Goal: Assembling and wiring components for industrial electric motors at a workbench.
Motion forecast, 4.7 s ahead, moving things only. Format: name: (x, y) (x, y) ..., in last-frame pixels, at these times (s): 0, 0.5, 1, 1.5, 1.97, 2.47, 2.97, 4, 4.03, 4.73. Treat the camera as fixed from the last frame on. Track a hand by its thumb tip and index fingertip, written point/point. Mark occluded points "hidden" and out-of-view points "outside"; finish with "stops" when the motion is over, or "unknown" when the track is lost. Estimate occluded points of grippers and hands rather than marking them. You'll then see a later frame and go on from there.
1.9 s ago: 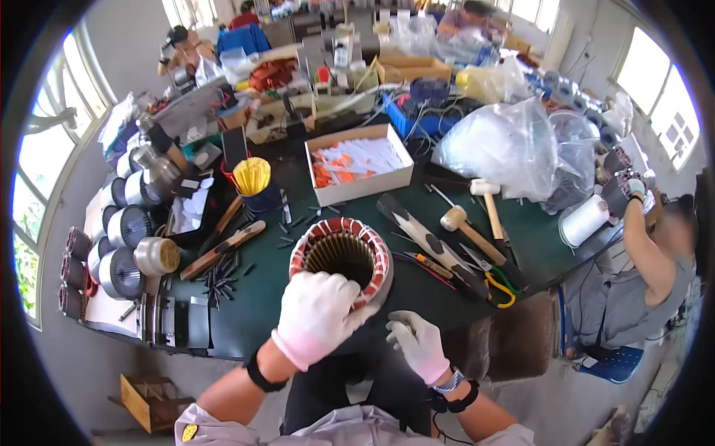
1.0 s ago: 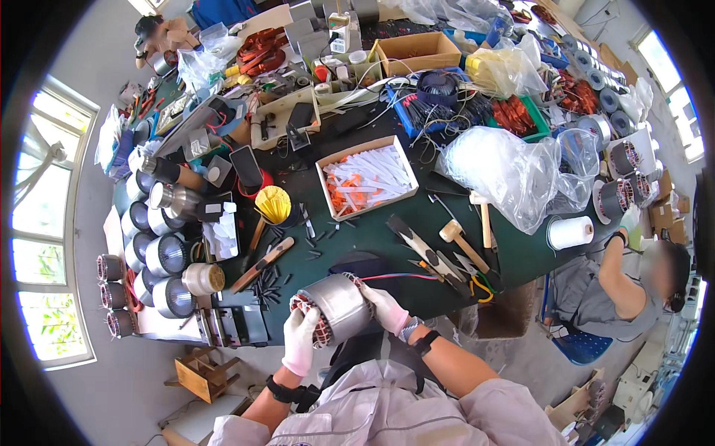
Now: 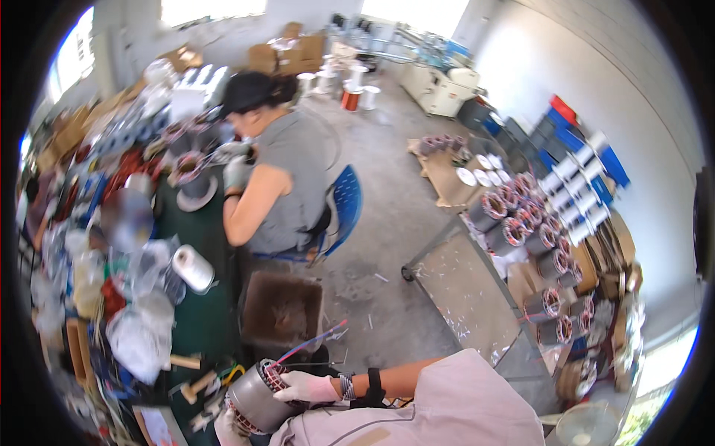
grey motor stator with copper windings: (261, 398) (343, 331) (450, 306) (510, 288) (520, 275) (543, 247) (529, 253) (527, 247) stops
left hand: (220, 406)/(224, 407) (318, 320)/(320, 316) (444, 283)/(440, 290) (512, 271)/(505, 275) (526, 263)/(519, 263) (546, 247)/(551, 244) (525, 261)/(525, 263) (525, 284)/(521, 286) (525, 283)/(521, 286) (514, 289)/(511, 297)
right hand: (275, 396)/(272, 393) (358, 339)/(353, 337) (459, 317)/(452, 318) (520, 291)/(516, 288) (527, 275)/(527, 274) (536, 250)/(535, 248) (530, 259)/(529, 267) (529, 327)/(524, 331) (530, 326)/(525, 330) (537, 313)/(541, 320)

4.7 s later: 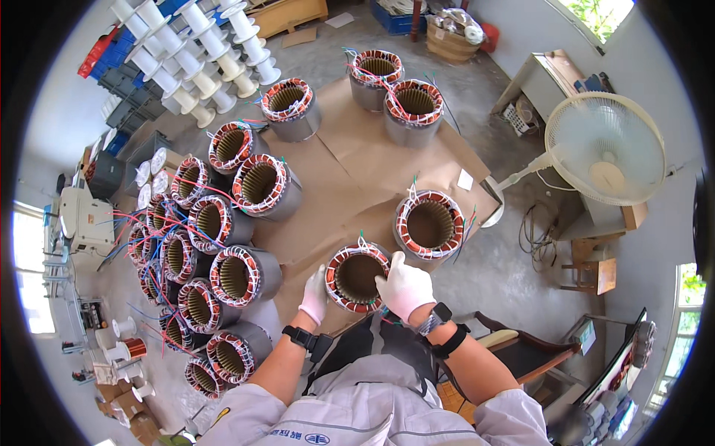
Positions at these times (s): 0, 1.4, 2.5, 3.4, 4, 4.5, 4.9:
grey motor stator with copper windings: (359, 278) outside outside outside stops
left hand: (322, 264)/(336, 268) outside outside outside outside outside outside
right hand: (380, 278)/(398, 263) outside outside outside outside outside unknown

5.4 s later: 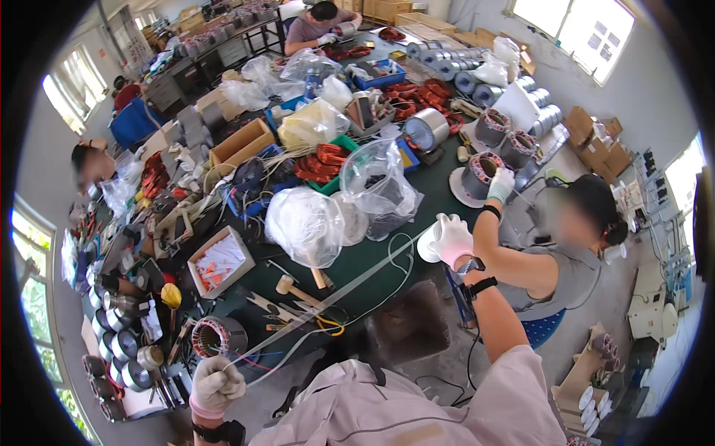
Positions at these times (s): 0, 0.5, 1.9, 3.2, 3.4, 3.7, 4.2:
white thread spool: (433, 243) (412, 241) stops
scissors with yellow and green handles: (325, 321) (325, 321) (325, 321) (327, 318) (338, 311) (366, 255) (297, 245)
length of white lacing cord: (324, 303) (272, 318) (313, 367) (223, 361) (224, 366) (233, 368) (219, 374)
left hand: (219, 376)/(236, 382) (154, 402)/(169, 395) (164, 170)/(165, 147) (137, 329)/(144, 316) (136, 333)/(142, 319) (136, 339)/(142, 326) (127, 353)/(131, 338)
right hand: (434, 243)/(441, 217) (412, 230)/(417, 216) outside (339, 323)/(330, 304) (341, 321)/(339, 304) (361, 240)/(359, 246) (291, 233)/(288, 245)

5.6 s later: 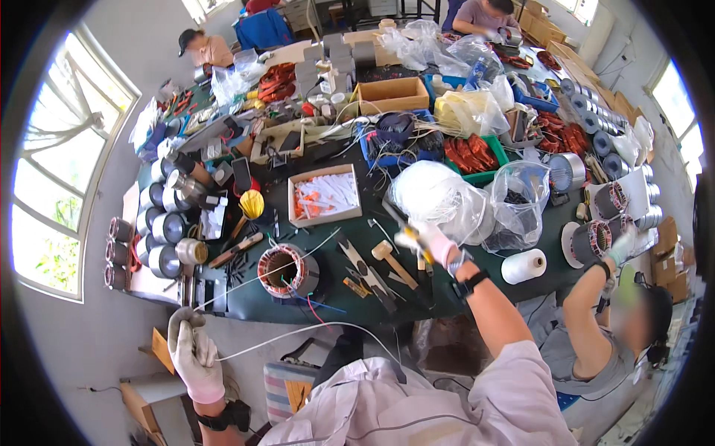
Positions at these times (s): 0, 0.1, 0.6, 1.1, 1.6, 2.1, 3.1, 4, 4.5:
scissors with yellow and green handles: (411, 234) (420, 261) (442, 267) stops
length of white lacing cord: (285, 334) (294, 328) (304, 327) (287, 337) (316, 336) (318, 336) (256, 330) (267, 329) (283, 352)
left hand: (181, 325)/(187, 311) (206, 319)/(212, 304) (237, 279)/(233, 249) (143, 314)/(140, 303) (229, 293)/(230, 294) (244, 293)/(241, 294) (240, 324)/(249, 316) (180, 309)/(181, 298) (142, 396)/(133, 392)
right hand: (405, 233)/(406, 234) (417, 263)/(424, 254) (364, 369)/(353, 361) (485, 313)/(482, 320) (502, 360)/(502, 367) (482, 371)/(486, 371) (280, 353)/(274, 351) (370, 332)/(373, 329) (370, 315)/(372, 313)

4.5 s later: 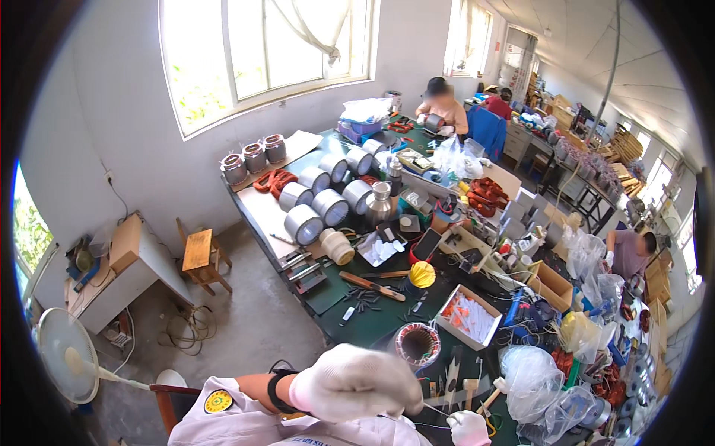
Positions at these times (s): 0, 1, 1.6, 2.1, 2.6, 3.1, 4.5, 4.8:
length of white lacing cord: (431, 413) (437, 423) (474, 394) (474, 394) (473, 395) stops
left hand: (394, 402)/(404, 398) (422, 421)/(431, 407) (462, 391)/(467, 387) (462, 391)/(471, 387) (463, 391)/(468, 387) stops
right hand: (449, 420)/(447, 420) (447, 436)/(446, 436) (474, 405)/(492, 391) (474, 401)/(484, 396) (469, 400)/(477, 396) (468, 400)/(474, 394) (473, 395)/(479, 389) (469, 395)/(475, 388)

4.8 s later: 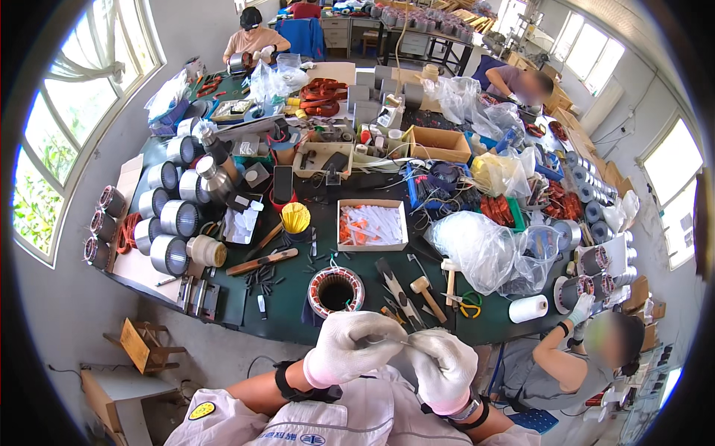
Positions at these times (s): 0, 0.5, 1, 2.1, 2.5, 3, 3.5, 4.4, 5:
length of white lacing cord: (408, 343) (413, 343) (415, 345) (425, 336) (414, 360) (425, 342) (402, 346) (487, 408) (394, 374)
thin metal lacing needle: (399, 341) (405, 341) hidden hidden hidden hidden (371, 357) (387, 363) (397, 366)
chair with striped cushion and bamboo mat: hidden hidden hidden (280, 407) (283, 425) hidden hidden hidden hidden
left hand: (394, 346)/(397, 340) (400, 345)/(403, 336) (404, 341)/(411, 336) (279, 379)/(278, 380) (307, 390)/(309, 390) (296, 375)/(298, 374) (277, 341)/(279, 338) (262, 336)/(262, 327) (256, 326)/(257, 318)
right hand: (411, 348)/(410, 341) (413, 349)/(413, 343) (412, 347)/(410, 342) (439, 355)/(433, 358) (411, 368)/(409, 369) (407, 375)/(403, 371) (385, 363)/(382, 360) outside (407, 367)/(409, 362)

